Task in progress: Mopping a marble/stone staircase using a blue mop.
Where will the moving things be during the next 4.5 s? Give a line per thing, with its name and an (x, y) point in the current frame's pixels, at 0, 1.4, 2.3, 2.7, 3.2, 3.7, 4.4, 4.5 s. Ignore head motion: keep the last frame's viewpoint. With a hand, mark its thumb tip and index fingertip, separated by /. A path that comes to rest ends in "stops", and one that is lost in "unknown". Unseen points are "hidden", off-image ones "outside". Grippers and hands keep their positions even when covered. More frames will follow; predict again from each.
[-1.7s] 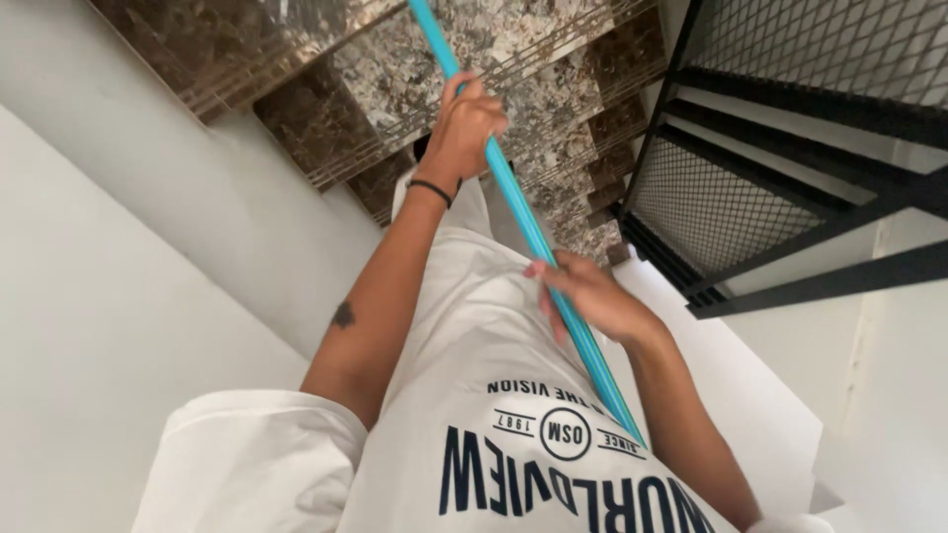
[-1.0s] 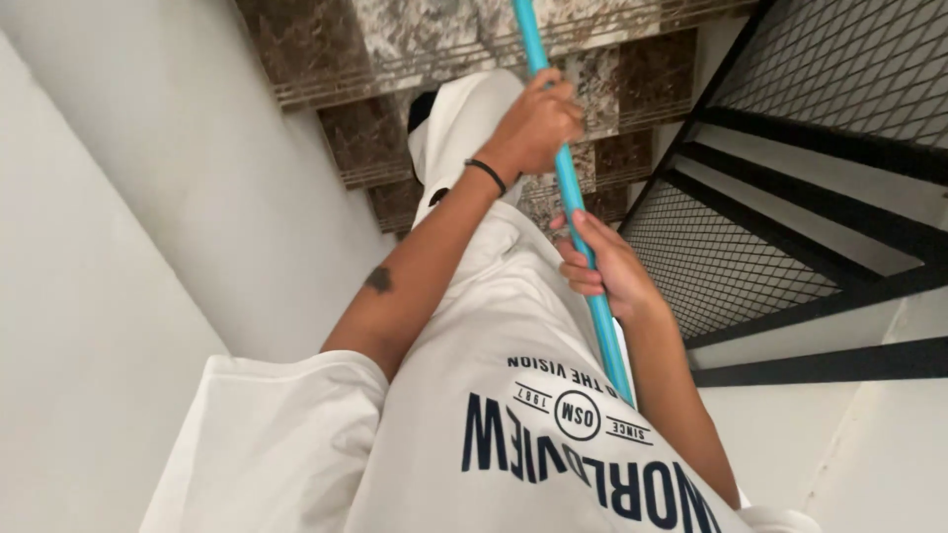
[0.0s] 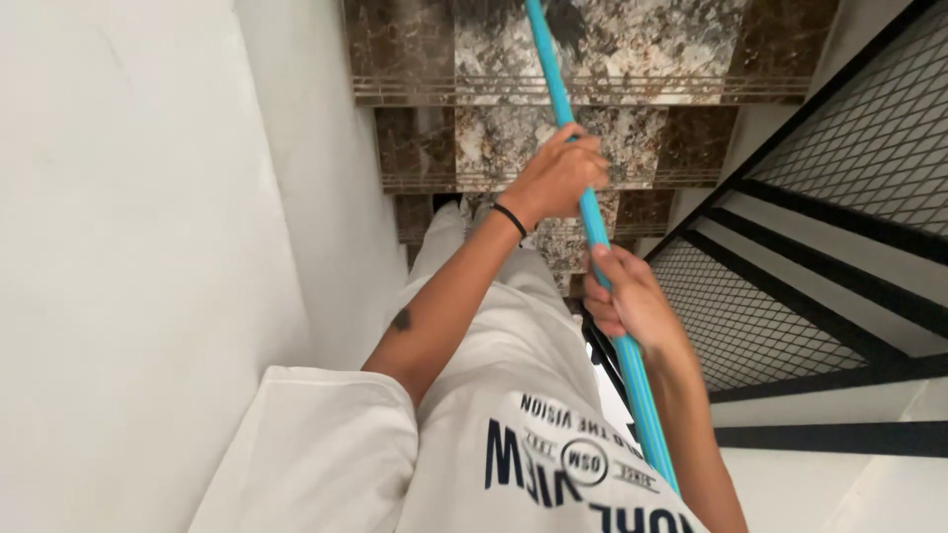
mop with blue handle and gray strings: (588, 204) (474, 207) (547, 247) (597, 262) (796, 199) (874, 242) (758, 230) (698, 231)
left hand: (578, 196)/(580, 196) (475, 205)/(467, 199) (539, 236)/(538, 237) (589, 251)/(589, 252) (776, 188)/(780, 190) (841, 241)/(843, 238) (741, 220)/(744, 220) (684, 227)/(688, 224)
right hand: (595, 247)/(584, 265) (483, 239)/(480, 258) (555, 278)/(545, 293) (607, 293)/(590, 308) (822, 221)/(796, 233) (915, 265)/(884, 275) (776, 256)/(752, 269) (720, 262)/(701, 276)

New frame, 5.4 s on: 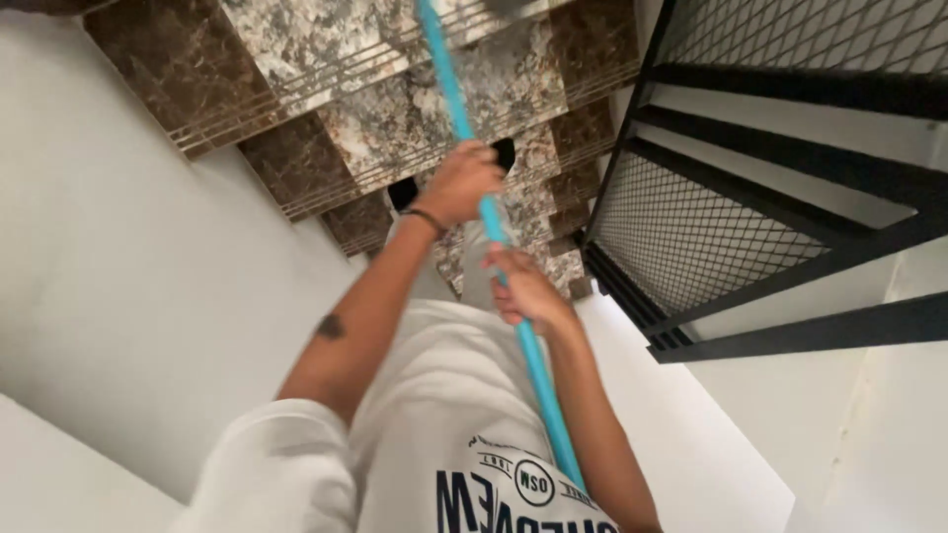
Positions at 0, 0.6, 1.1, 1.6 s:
mop with blue handle and gray strings: (489, 210) (615, 207) (613, 190) (573, 136)
left hand: (487, 205)/(490, 204) (610, 187)/(611, 184) (615, 190)/(617, 184) (606, 186)/(601, 188)
right hand: (499, 248)/(489, 269) (628, 244)/(614, 267) (649, 149)/(639, 187) outside

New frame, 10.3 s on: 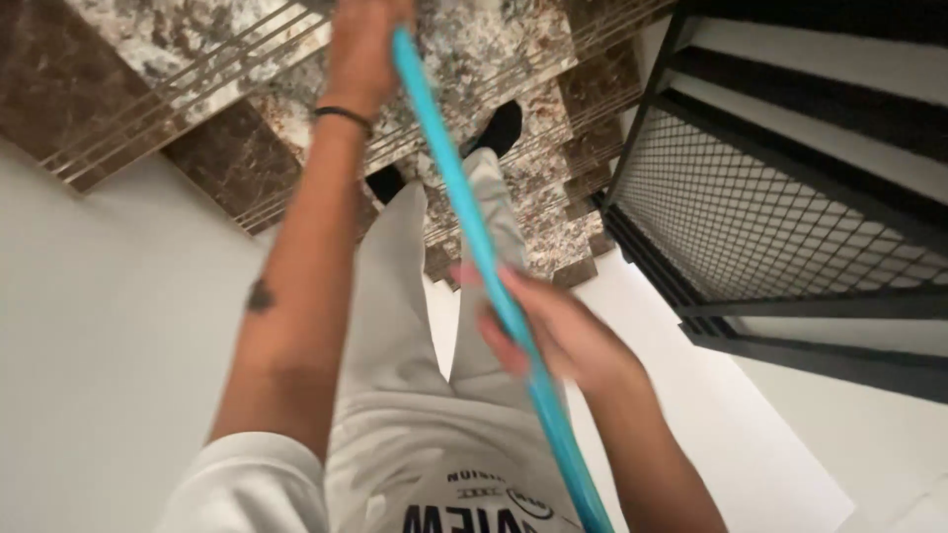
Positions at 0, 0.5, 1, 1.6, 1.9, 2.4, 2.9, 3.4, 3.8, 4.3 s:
mop with blue handle and gray strings: (486, 261) (555, 328) (407, 292) (443, 319) (392, 420) (427, 356) (385, 298) (352, 330) (324, 343) (381, 336)
left hand: (403, 35)/(411, 15) (536, 107)/(532, 112) (340, 159)/(323, 154) (343, 189)/(342, 188) (282, 311)/(282, 318) (339, 254)/(339, 244) (322, 187)/(299, 175) (267, 264)/(273, 241) (200, 290)/(228, 279) (250, 308)/(260, 287)
right hand: (504, 255)/(461, 258) (526, 234)/(526, 196) (349, 225)/(353, 191) (381, 288)/(377, 257) (357, 455)/(342, 399) (379, 358)/(370, 326) (324, 247)/(318, 234) (283, 280)/(280, 265) (209, 293)/(208, 284) (278, 282)/(279, 261)

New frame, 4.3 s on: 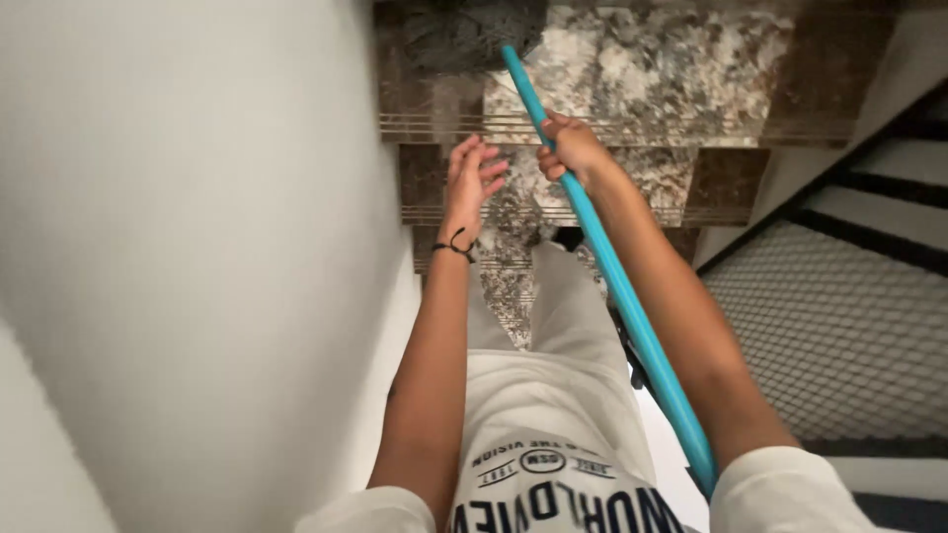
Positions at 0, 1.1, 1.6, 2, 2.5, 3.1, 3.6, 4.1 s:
mop with blue handle and gray strings: (600, 249) outside outside outside (800, 295) (664, 297) (553, 285) (591, 300)
left hand: (476, 148)/(481, 142) (851, 152)/(838, 143) (860, 159)/(848, 151) (806, 185)/(797, 177) (723, 213)/(716, 205) (544, 195)/(542, 188) (480, 210)/(476, 198) (502, 211)/(493, 196)
right hand: (544, 127)/(539, 115) outside/(943, 120) outside outside (790, 219)/(775, 208) (652, 199)/(645, 190) (530, 199)/(524, 190) (569, 217)/(570, 197)

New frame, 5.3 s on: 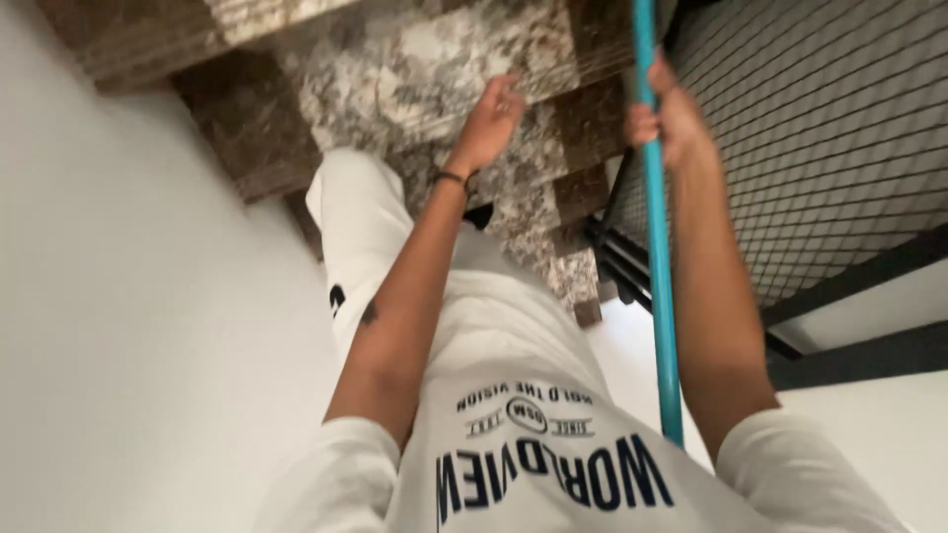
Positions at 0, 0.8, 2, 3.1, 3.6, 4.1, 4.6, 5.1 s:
mop with blue handle and gray strings: (656, 207) outside (145, 159) (216, 271) (227, 178) (227, 168) (301, 259) (153, 117)
left hand: (521, 102)/(517, 77) outside outside (26, 156)/(53, 143) (8, 159)/(39, 145) (32, 139)/(64, 126) (113, 134)/(137, 124) (1, 101)/(40, 90)
right hand: (658, 65)/(649, 51) outside outside (97, 182)/(120, 155) outside outside (238, 181)/(251, 160) outside

